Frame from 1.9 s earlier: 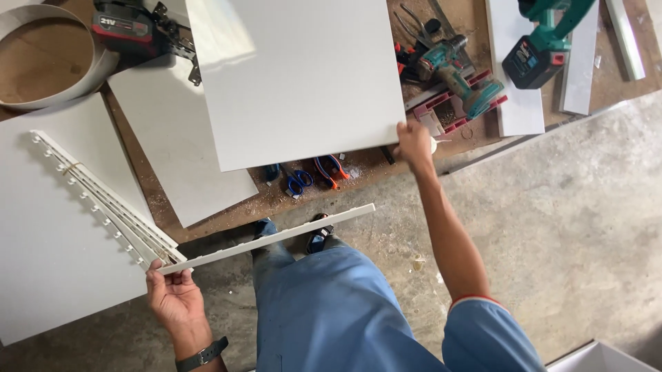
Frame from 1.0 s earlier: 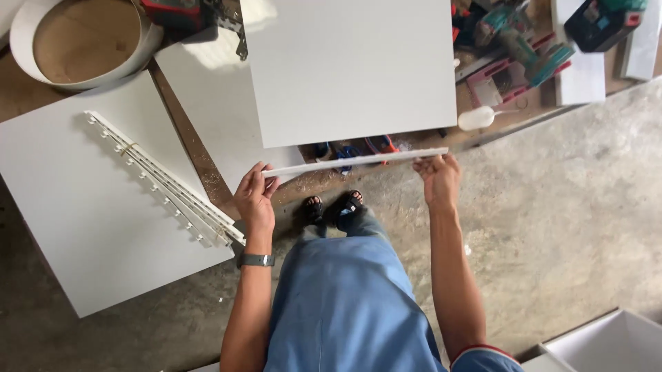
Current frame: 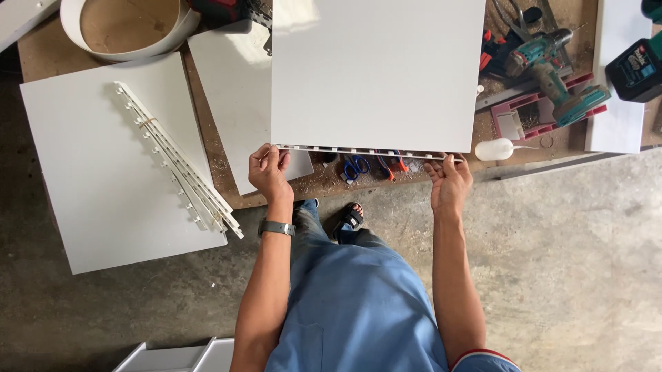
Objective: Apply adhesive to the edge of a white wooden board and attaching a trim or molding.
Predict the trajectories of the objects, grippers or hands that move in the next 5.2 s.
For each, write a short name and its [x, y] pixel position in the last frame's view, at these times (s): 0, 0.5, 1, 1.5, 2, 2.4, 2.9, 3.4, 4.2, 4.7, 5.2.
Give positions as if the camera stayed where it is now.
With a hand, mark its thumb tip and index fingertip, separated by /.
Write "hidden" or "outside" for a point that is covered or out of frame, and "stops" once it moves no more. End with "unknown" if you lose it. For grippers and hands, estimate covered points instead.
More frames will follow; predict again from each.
white plastic trim strip: [367, 154] [359, 153] [360, 152] [362, 153] [380, 153] [386, 156] [354, 151] [355, 152] [359, 149] stops
left hand: [274, 147]/[271, 146] [271, 145]/[268, 144] [270, 145]/[267, 143] [273, 147]/[269, 144] [280, 146]/[272, 143] [279, 146]/[272, 143] [283, 146]/[272, 143] [273, 148]/[261, 145] [275, 147]/[263, 143] [280, 147]/[268, 144] [335, 153]/[337, 156]
right hand: [453, 154]/[448, 149] [446, 154]/[447, 149] [443, 154]/[456, 144] [437, 154]/[457, 146] [330, 155]/[338, 149] [329, 153]/[341, 152] [355, 150]/[363, 152] [377, 157]/[382, 151] [444, 154]/[455, 157] [445, 157]/[458, 157] [366, 158]/[375, 154]

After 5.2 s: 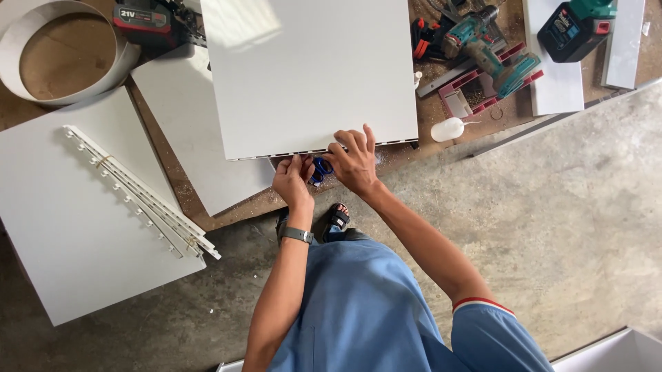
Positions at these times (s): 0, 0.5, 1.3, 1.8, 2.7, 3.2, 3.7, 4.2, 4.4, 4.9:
white plastic trim strip: [321, 152] [321, 153] [322, 155] [323, 150] [276, 155] [276, 155] [279, 154] [294, 151] [295, 152] [310, 150]
small white glue bottle: [448, 129] [448, 129] [449, 134] [368, 170] [289, 150] [286, 148] [290, 148] [304, 146] [305, 147] [321, 144]
left hand: [295, 155]/[298, 158] [292, 154]/[297, 158] [227, 167]/[223, 161] [230, 161]/[231, 160] [235, 163]/[235, 159] stops
right hand: [326, 156]/[334, 150] [324, 153]/[331, 150] [432, 128]/[461, 121] [361, 185]/[379, 152] [298, 169]/[294, 139] [297, 166]/[292, 138] [301, 163]/[296, 139] [313, 166]/[310, 138] [316, 164]/[311, 137] [328, 164]/[325, 135]

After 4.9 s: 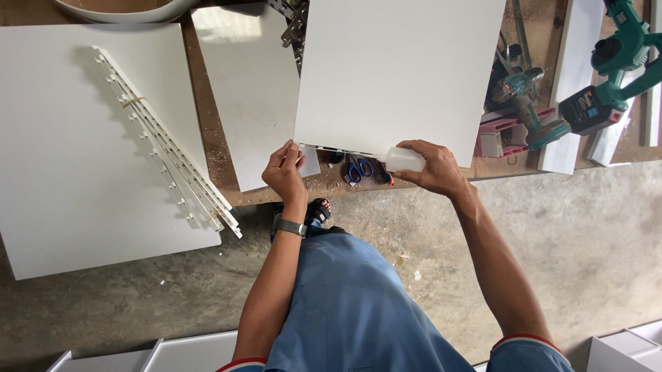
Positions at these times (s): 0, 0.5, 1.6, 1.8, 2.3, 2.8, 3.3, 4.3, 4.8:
small white glue bottle: [404, 160] [406, 161] [430, 170] [436, 172] [437, 175] [448, 179] [457, 181] [472, 184] [475, 186]
left hand: [293, 146]/[291, 142] [292, 145]/[290, 141] [291, 145]/[288, 141] [290, 145]/[287, 141] [288, 145]/[287, 140] [287, 144]/[285, 140] [285, 143]/[284, 138] [279, 138]/[278, 135] [277, 134]/[277, 131]
right hand: [395, 178]/[398, 149] [396, 178]/[400, 150] [420, 187]/[424, 158] [426, 189]/[431, 160] [426, 191]/[433, 163] [438, 195]/[445, 167] [443, 197]/[453, 167] [458, 201]/[467, 171] [463, 202]/[470, 172]

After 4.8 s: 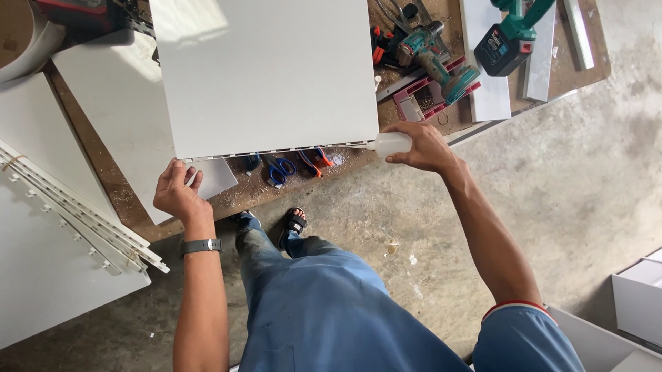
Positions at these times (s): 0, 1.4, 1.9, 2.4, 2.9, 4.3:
white plastic trim strip: [277, 151] [278, 149] [276, 148] [273, 148] [274, 147] [307, 149]
small white glue bottle: [393, 145] [410, 138] [415, 138] [423, 140] [434, 144] [383, 111]
left hand: [180, 163]/[178, 161] [177, 164]/[176, 161] [174, 163]/[173, 160] [174, 162]/[172, 159] [173, 163]/[171, 160] [207, 166]/[203, 152]
right hand: [388, 164]/[384, 133] [406, 159]/[403, 128] [409, 159]/[409, 126] [417, 160]/[418, 130] [425, 160]/[431, 129] [235, 169]/[219, 162]

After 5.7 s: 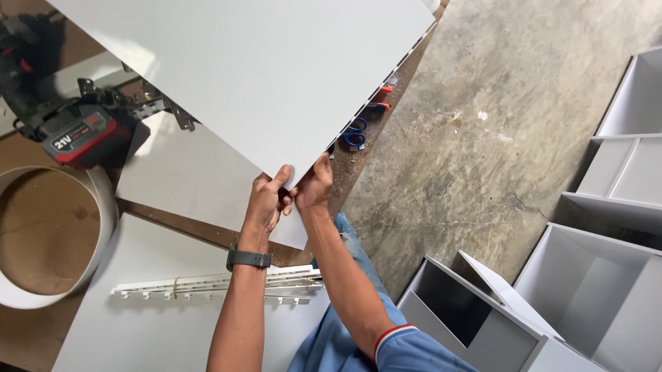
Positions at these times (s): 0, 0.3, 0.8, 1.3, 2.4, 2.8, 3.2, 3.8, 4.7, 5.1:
large glossy white board: [259, 52] [240, 47] [226, 31] [223, 12] outside outside outside outside outside outside
white plastic trim strip: [374, 96] [376, 92] [369, 91] [370, 86] [375, 71] [377, 70] [394, 44] hidden hidden hidden
left hand: [287, 164]/[288, 176] [286, 165]/[285, 179] [282, 168]/[285, 181] [292, 160]/[307, 182] outside outside outside outside outside outside
right hand: [327, 152]/[314, 146] [346, 128]/[331, 125] [363, 103]/[344, 103] [358, 107]/[336, 106] [369, 84]/[351, 76] [373, 80]/[360, 77] [389, 60]/[371, 67] [404, 32]/[384, 31] [408, 31]/[404, 15] [425, 18]/[409, 14]

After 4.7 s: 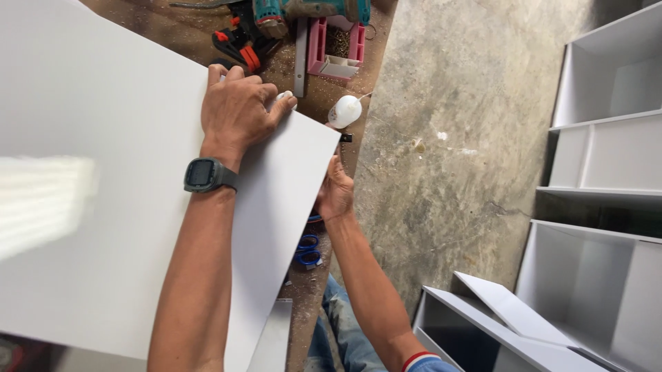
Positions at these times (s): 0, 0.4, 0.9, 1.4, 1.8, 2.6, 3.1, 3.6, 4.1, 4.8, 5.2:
large glossy white board: [124, 186] [95, 186] [127, 192] [128, 152] [175, 148] [282, 309] [346, 323] outside outside outside outside
left hand: [297, 101]/[270, 107] [292, 98]/[272, 100] [292, 84]/[268, 86] [177, 224]/[125, 234] [189, 242]/[187, 242] [257, 339]/[266, 314] outside outside outside outside outside
right hand: [335, 157]/[326, 136] [349, 128]/[332, 125] [325, 194]/[311, 209] [308, 231]/[311, 228] [293, 85]/[309, 53] [507, 328]/[483, 301] [374, 189]/[368, 188] [368, 267]/[353, 276] [369, 329]/[362, 352] [361, 281]/[350, 290] [373, 295]/[358, 302]

